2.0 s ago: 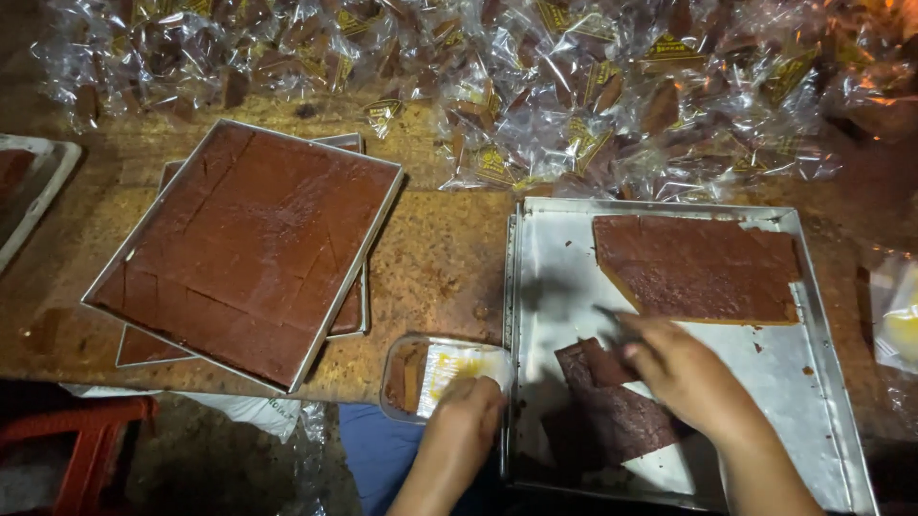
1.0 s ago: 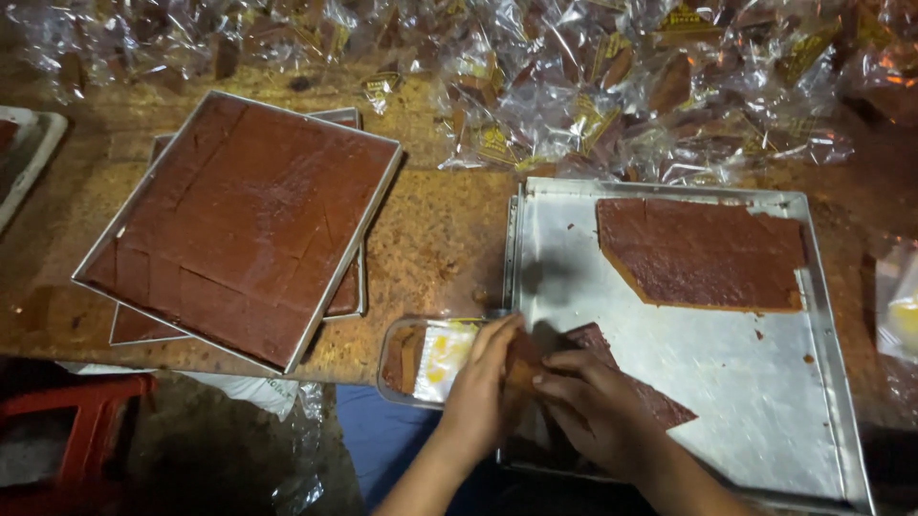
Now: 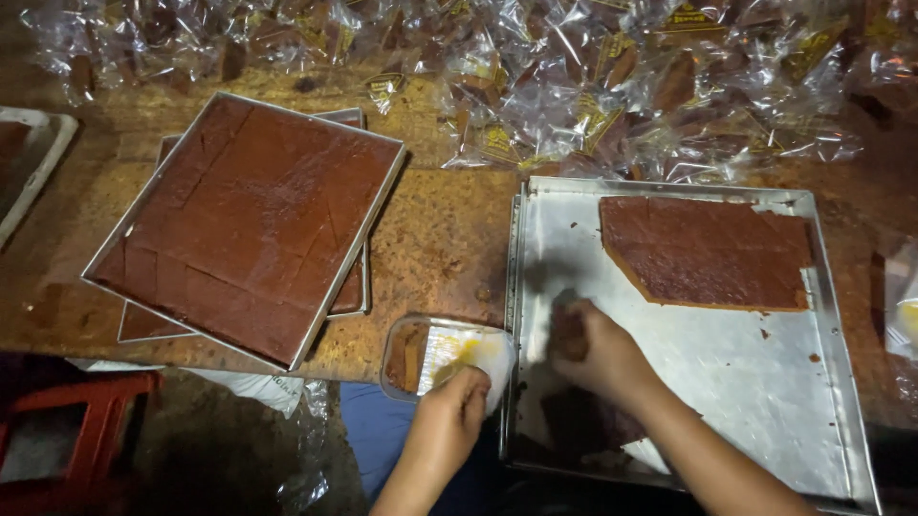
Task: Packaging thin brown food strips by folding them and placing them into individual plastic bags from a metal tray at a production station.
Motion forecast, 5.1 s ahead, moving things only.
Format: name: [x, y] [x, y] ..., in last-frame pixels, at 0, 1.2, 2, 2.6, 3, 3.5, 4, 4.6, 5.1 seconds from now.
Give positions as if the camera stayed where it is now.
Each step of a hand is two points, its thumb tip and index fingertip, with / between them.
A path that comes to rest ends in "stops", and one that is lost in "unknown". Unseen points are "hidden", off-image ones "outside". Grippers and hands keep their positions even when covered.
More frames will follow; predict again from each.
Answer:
brown food slice: hidden [577, 329] [503, 358] hidden hidden hidden hidden hidden hidden
brown food slice: hidden [573, 415] [566, 414] [561, 414] [590, 390] [549, 370] hidden hidden hidden
brown food slice: hidden hidden hidden hidden hidden hidden [578, 404] [528, 369] hidden
clear plastic bag with yellow print: hidden hidden hidden hidden hidden hidden [466, 356] [533, 363] [621, 183]
left hand: [477, 392]/[488, 385] [489, 395]/[509, 365] [535, 408]/[556, 357] [499, 395]/[495, 389] [505, 389]/[520, 371] [567, 424]/[590, 384] [493, 386]/[496, 386] [571, 427]/[590, 388] [492, 406]/[492, 382]
right hand: [562, 359]/[563, 323] [609, 333]/[597, 312] [553, 391]/[533, 342] [566, 498]/[570, 454] [608, 412]/[607, 367] [589, 398]/[565, 372] [596, 425]/[586, 393] [587, 429]/[587, 414] [652, 355]/[642, 318]

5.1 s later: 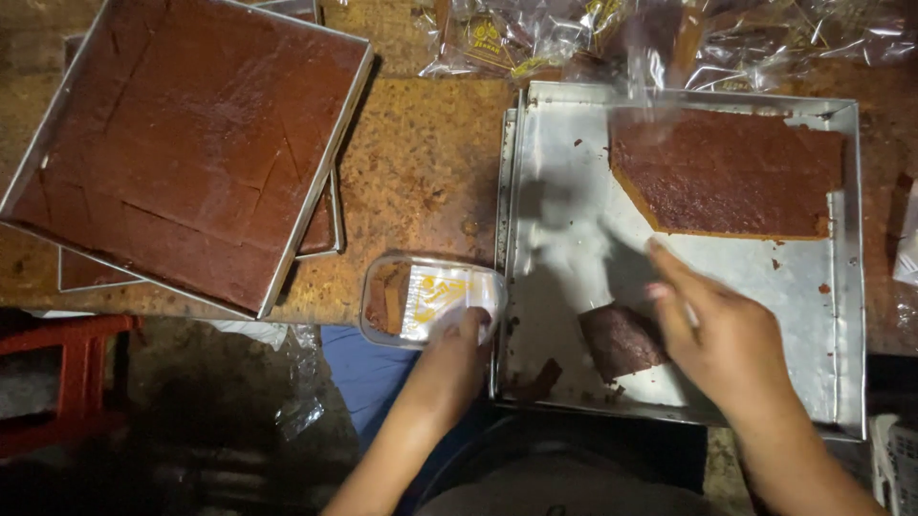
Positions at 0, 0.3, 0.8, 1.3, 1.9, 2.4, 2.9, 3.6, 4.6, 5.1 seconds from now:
brown food slice: [620, 341] [608, 333] [560, 273] [542, 285] hidden hidden hidden hidden hidden hidden
brown food slice: hidden hidden [552, 321] [552, 321] [552, 321] [613, 294] [517, 302] hidden hidden hidden
triangular brown food slice: hidden hidden hidden hidden hidden hidden [644, 342] [598, 342] hidden hidden
brown food slice: [637, 132] [637, 132] [637, 132] [637, 132] [637, 132] [637, 132] [637, 132] [637, 132] [638, 133] [580, 194]
left hand: [482, 350]/[482, 324] [478, 338]/[484, 325] [465, 342]/[490, 309] [485, 340]/[495, 295] [493, 339]/[493, 321] [478, 323]/[482, 302] [566, 345]/[590, 336] [464, 337]/[478, 326] [486, 359]/[481, 362] [475, 333]/[477, 330]
right hand: [661, 297]/[653, 256] [602, 375]/[625, 313] [572, 294]/[589, 243] [561, 310]/[570, 283] [643, 270]/[669, 208] [600, 311]/[636, 288] [552, 368]/[543, 342] [621, 371]/[611, 351] [648, 118]/[665, 96] [595, 213]/[620, 191]

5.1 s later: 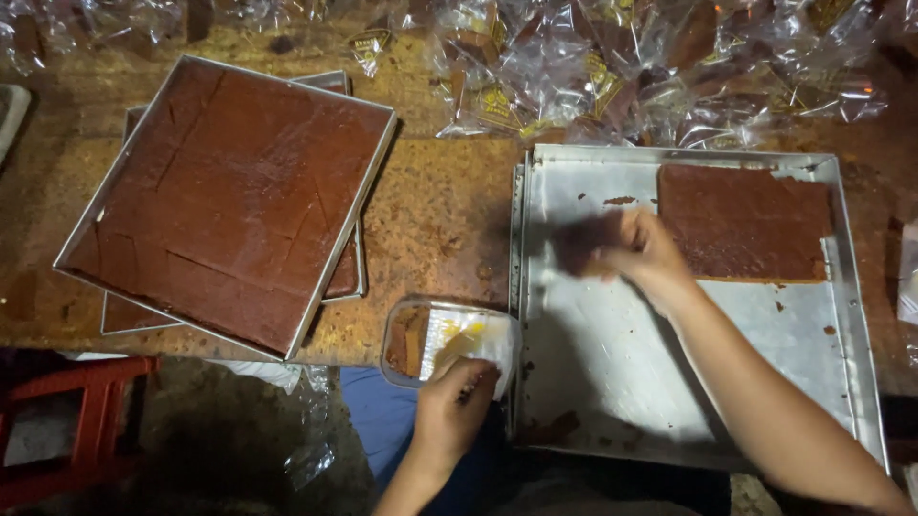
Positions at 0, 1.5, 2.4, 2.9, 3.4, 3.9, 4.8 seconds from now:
brown food slice: hidden [580, 346] [540, 379] hidden hidden hidden hidden
brown food slice: [644, 242] [644, 242] [644, 242] [644, 242] [641, 237] [514, 326] hidden
clear plastic bag with yellow print: hidden hidden hidden [460, 344] [469, 343] [497, 299] hidden
left hand: [493, 376]/[495, 374] [514, 381]/[506, 376] [538, 402]/[542, 342] [537, 401]/[550, 379] [495, 374]/[495, 377] [537, 363]/[559, 340] [571, 436]/[595, 404]
right hand: [602, 262]/[625, 242] [597, 363]/[575, 330] [578, 397]/[540, 377] [623, 354]/[585, 336] [628, 264]/[646, 236] [559, 373]/[537, 327] [701, 201]/[734, 178]

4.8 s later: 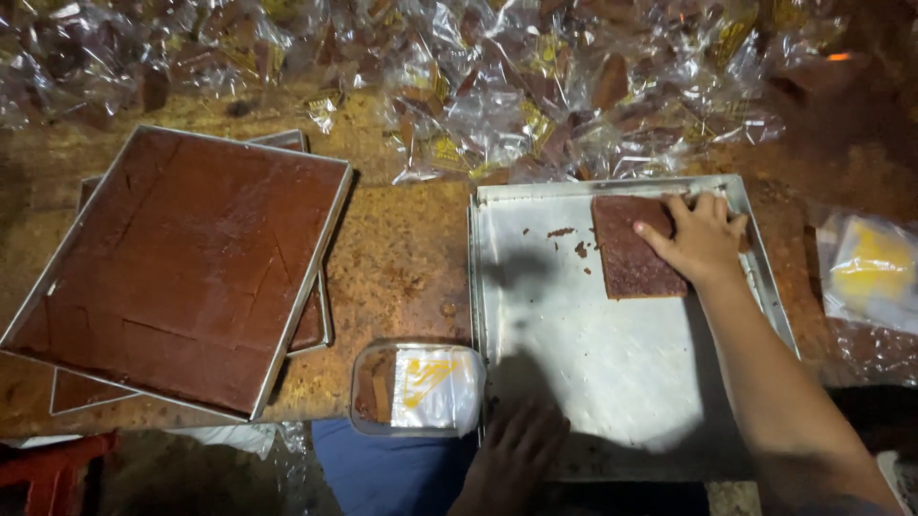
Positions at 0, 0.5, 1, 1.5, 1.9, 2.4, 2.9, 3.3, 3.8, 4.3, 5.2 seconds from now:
brown food slice: hidden [561, 317] [570, 321] [523, 376] hidden hidden hidden hidden hidden hidden hidden
brown food slice: hidden [571, 386] [569, 390] [569, 390] [569, 390] [503, 385] [497, 375] [493, 374] hidden hidden hidden
brown food slice: hidden hidden hidden [554, 316] [554, 316] [554, 316] [554, 316] [554, 316] [551, 314] [587, 313] hidden
brown food slice: hidden hidden hidden hidden hidden [598, 324] [598, 324] [598, 324] hidden hidden [614, 352]
left hand: [547, 460]/[566, 424] [525, 446]/[530, 424] [455, 404]/[458, 399] [499, 396]/[513, 352] [455, 416]/[470, 398] [481, 407]/[493, 367] [454, 403]/[459, 384] [530, 455]/[536, 391] [476, 401]/[469, 405] [483, 410]/[500, 367] [470, 397]/[465, 400]
right hand: [637, 221]/[665, 197] [531, 331]/[534, 284] [588, 323]/[595, 311] [525, 383]/[511, 364] [586, 324]/[569, 273] [543, 420]/[509, 389] [527, 394]/[520, 380] [542, 397]/[526, 366] [538, 346]/[542, 292] [610, 328]/[623, 317] [606, 366]/[595, 312]

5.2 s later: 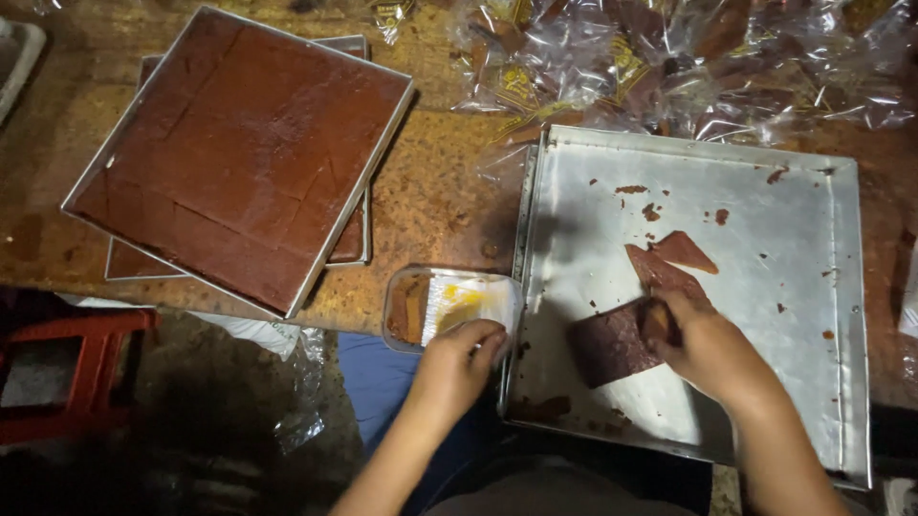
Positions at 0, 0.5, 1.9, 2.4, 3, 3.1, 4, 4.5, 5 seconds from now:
brown food slice: [658, 322] [547, 307] hidden hidden hidden hidden hidden hidden hidden
brown food slice: [602, 348] [602, 348] [602, 348] [587, 358] [521, 318] [546, 321] hidden hidden hidden
brown food slice: hidden hidden hidden hidden [590, 316] [590, 316] [538, 327] hidden hidden
brown food slice: hidden hidden hidden [658, 321] [658, 321] [658, 321] [658, 321] [633, 328] [611, 307]
clear plastic bag with yellow print: hidden hidden hidden [473, 305] [530, 307] [546, 315] hidden hidden hidden
left hand: [500, 340]/[495, 341] [564, 393]/[586, 333] [482, 358]/[506, 334] [496, 344]/[491, 354] [534, 363]/[533, 328] [556, 384]/[577, 346] [517, 348]/[533, 302] [497, 349]/[497, 349] [497, 342]/[515, 316]
right hand: [644, 336]/[645, 279] [579, 345]/[581, 304] [615, 310]/[614, 251] [597, 370]/[604, 354] [536, 375]/[525, 339] [577, 347]/[567, 349] [566, 366]/[534, 331] [611, 327]/[622, 279] [634, 334]/[630, 329]

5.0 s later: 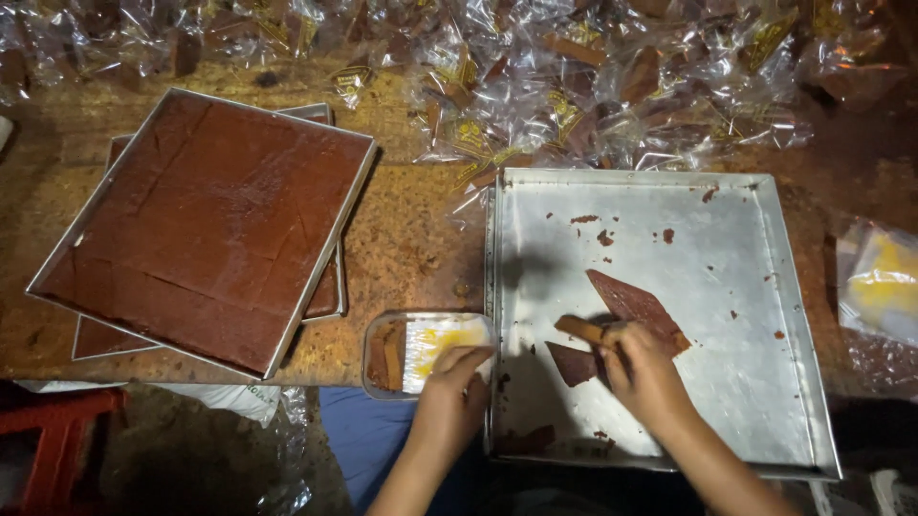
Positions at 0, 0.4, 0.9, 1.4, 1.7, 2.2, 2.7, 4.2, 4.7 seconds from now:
brown food slice: [584, 331] [521, 349] hidden hidden hidden hidden hidden hidden hidden
brown food slice: [571, 364] [571, 364] [566, 378] [530, 376] [572, 317] hidden hidden hidden hidden
brown food slice: [664, 333] [664, 333] [664, 333] [664, 333] [664, 333] [668, 320] [550, 358] hidden hidden
pointed brown food slice: [617, 294] [617, 294] [617, 294] [617, 294] [617, 294] [617, 294] [617, 294] [617, 294] [612, 274]
clear plastic bag with yellow print: hidden hidden hidden hidden hidden [448, 349] [541, 353] hidden hidden
left hand: [478, 377]/[493, 349] [551, 423]/[578, 377] [481, 381]/[475, 384] [524, 399]/[543, 348] [502, 401]/[510, 366] [478, 375]/[479, 385] [532, 420]/[574, 390] [527, 402]/[553, 391] [469, 376]/[476, 374]
right hand: [608, 354]/[603, 351] [535, 359]/[517, 347] [564, 403]/[553, 335] [548, 388]/[541, 372] [613, 360]/[598, 329] [683, 338]/[678, 310] [572, 367]/[564, 335] [603, 358]/[563, 348] [631, 292]/[618, 279]

